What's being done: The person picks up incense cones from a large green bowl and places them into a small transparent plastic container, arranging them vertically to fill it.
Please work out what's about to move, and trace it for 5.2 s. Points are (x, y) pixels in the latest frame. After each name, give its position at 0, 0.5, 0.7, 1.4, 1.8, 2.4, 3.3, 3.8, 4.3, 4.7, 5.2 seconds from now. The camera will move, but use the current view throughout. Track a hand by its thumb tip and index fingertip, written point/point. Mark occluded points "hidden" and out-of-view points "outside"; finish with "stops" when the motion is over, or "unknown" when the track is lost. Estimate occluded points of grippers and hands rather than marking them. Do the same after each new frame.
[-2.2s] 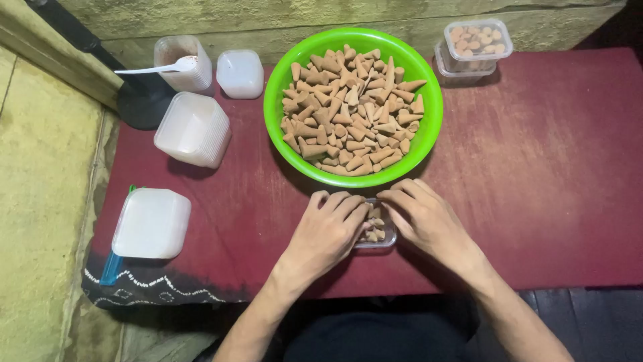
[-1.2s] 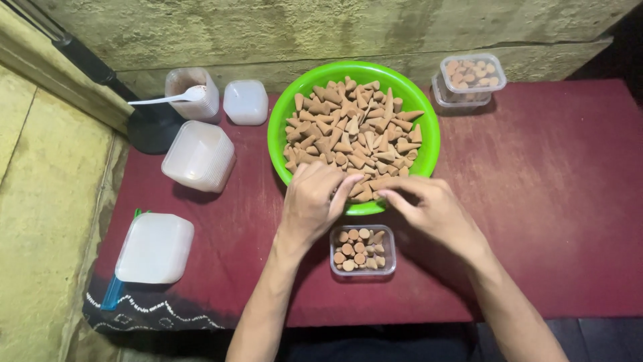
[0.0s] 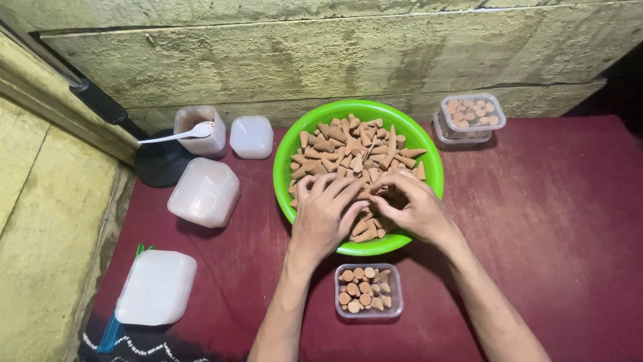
left hand: (365, 203)/(365, 183) (358, 194)/(361, 179) (356, 197)/(364, 180) (360, 195)/(356, 174) (366, 204)/(356, 172) (349, 185)/(343, 169) (333, 188)/(346, 166) (329, 192)/(343, 171) (337, 189)/(346, 173) (338, 191)/(348, 172) (345, 190)/(353, 167)
right hand: (373, 198)/(369, 185) (385, 182)/(379, 172) (380, 185)/(375, 177) (379, 187)/(376, 178) (373, 201)/(366, 193) (380, 193)/(376, 184) (362, 187)/(359, 179) (380, 216)/(378, 214) (359, 182)/(358, 175) (356, 186)/(359, 180) (363, 184)/(353, 161)

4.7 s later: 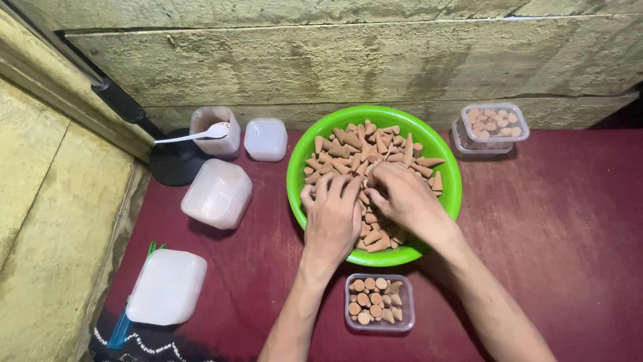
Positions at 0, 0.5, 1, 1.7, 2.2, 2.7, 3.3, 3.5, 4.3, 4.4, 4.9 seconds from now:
small tan incense cone: hidden (376, 184) (396, 208) (406, 270) (406, 279) (407, 279) (400, 291) (396, 294) hidden hidden hidden
brown incense cone: hidden hidden (354, 197) (392, 292) (393, 298) (387, 297) hidden hidden hidden hidden hidden
left hand: (352, 199)/(363, 180) (360, 198)/(369, 175) (360, 198)/(358, 174) (390, 297)/(401, 273) (389, 302)/(400, 285) (384, 305)/(399, 284) (380, 293)/(385, 295) (377, 294)/(381, 295) (390, 303)/(393, 301) (390, 303)/(392, 300) (388, 291)/(391, 285)
right hand: (370, 194)/(374, 188) (378, 193)/(369, 169) (396, 208)/(388, 184) (411, 277)/(395, 257) (411, 285)/(396, 268) (411, 285)/(398, 267) (402, 299)/(391, 278) (397, 304)/(387, 281) (408, 297)/(398, 285) (408, 301)/(400, 292) (409, 289)/(401, 280)

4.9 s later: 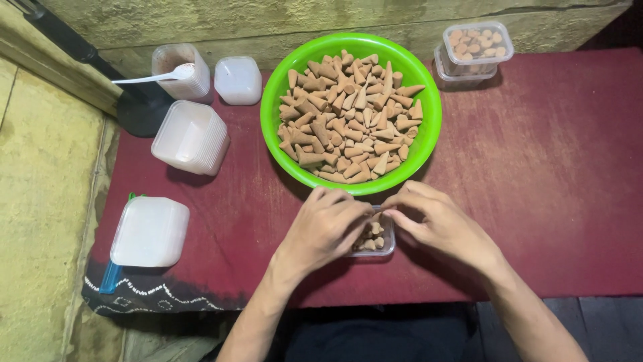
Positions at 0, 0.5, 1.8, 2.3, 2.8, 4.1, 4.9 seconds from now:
left hand: (366, 218)/(369, 212) (362, 159)/(356, 162) (342, 113)/(331, 107) (332, 106)/(324, 99) (332, 105)/(325, 99) (345, 127)/(349, 111) (357, 147)/(354, 112)
right hand: (387, 216)/(380, 208) (378, 158)/(375, 154) (372, 116)/(373, 99) (358, 83)/(350, 65) (377, 174)/(360, 154) (390, 142)/(382, 115) (371, 132)/(376, 124)

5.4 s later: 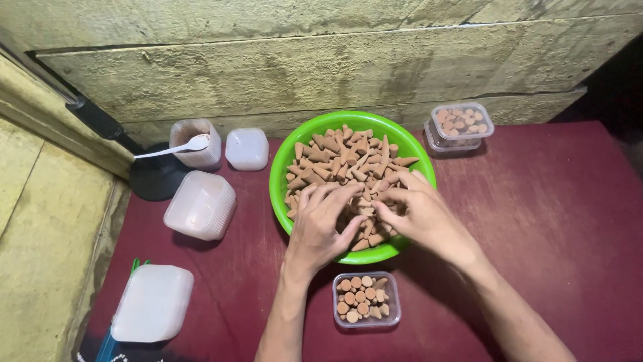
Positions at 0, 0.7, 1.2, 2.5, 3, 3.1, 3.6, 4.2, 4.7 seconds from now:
tan incense cone: hidden hidden (386, 169) (386, 279) (385, 277) (383, 277) (380, 280) stops
reddish-brown incense cone: hidden (364, 211) (358, 207) (367, 268) (368, 272) (368, 273) (366, 274) (366, 276) hidden
left hand: (362, 217)/(364, 185) (358, 215)/(359, 209) (357, 211)/(351, 205) (366, 273)/(367, 256) (364, 276)/(369, 258) (363, 278)/(370, 259) (363, 281)/(371, 264) stops
right hand: (376, 208)/(376, 206) (373, 163)/(367, 161) (385, 174)/(385, 164) (390, 289)/(381, 276) (386, 287)/(381, 274) (384, 287)/(381, 271) (383, 289)/(385, 279) stops

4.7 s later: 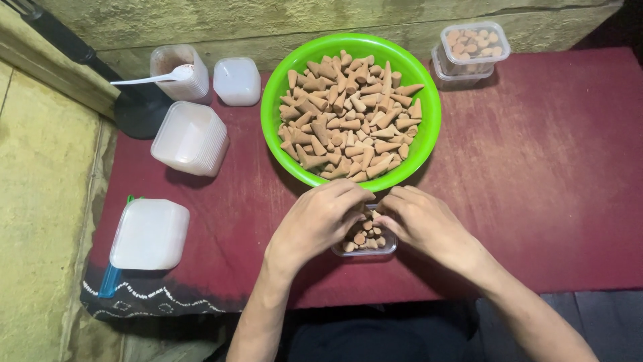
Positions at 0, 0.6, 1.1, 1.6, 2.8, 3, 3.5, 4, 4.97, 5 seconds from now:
left hand: (362, 217)/(370, 199) (364, 227)/(372, 212) (372, 241)/(380, 216) (354, 246)/(364, 220) (349, 247)/(352, 217) (348, 247)/(352, 218) (355, 250)/(362, 218) (352, 246)/(358, 229) (350, 229)/(354, 216) (348, 230)/(354, 215)
right hand: (378, 223)/(386, 214) (381, 213)/(379, 202) (374, 239)/(376, 227) (374, 247)/(366, 239) (369, 251)/(359, 244) (376, 246)/(364, 236) (377, 247)/(365, 234) (373, 244)/(365, 237) (364, 261)/(361, 252) (364, 261)/(361, 252)

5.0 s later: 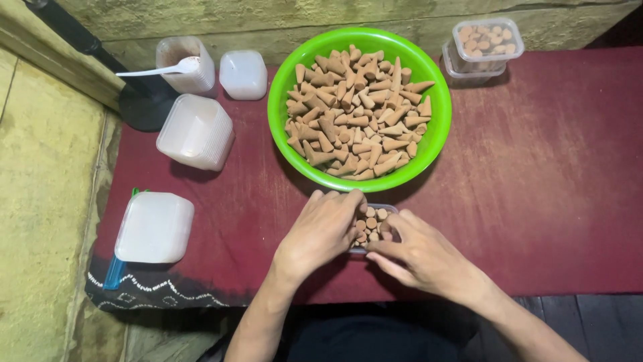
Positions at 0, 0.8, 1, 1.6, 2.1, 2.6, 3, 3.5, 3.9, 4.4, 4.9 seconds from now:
wide orange-brown incense cone: hidden hidden hidden hidden hidden hidden hidden hidden hidden (391, 102) (404, 194)
left hand: (354, 226)/(359, 211) (365, 224)/(362, 222) (365, 226)/(363, 222) (363, 240)/(369, 221) (367, 240)/(370, 217) (366, 241)/(370, 217) (371, 234)/(371, 216) (381, 186)/(368, 184) (379, 146)/(366, 147) (383, 160)/(375, 150) (386, 228)/(378, 217)
right hand: (369, 258)/(367, 249) (374, 250)/(372, 239) (374, 250)/(370, 233) (375, 250)/(372, 242) (380, 250)/(379, 240) (382, 239)/(374, 232) (392, 232)/(386, 223) (397, 199)/(397, 193) (405, 125)/(396, 121) (402, 124)/(394, 117) (413, 200)/(402, 178)

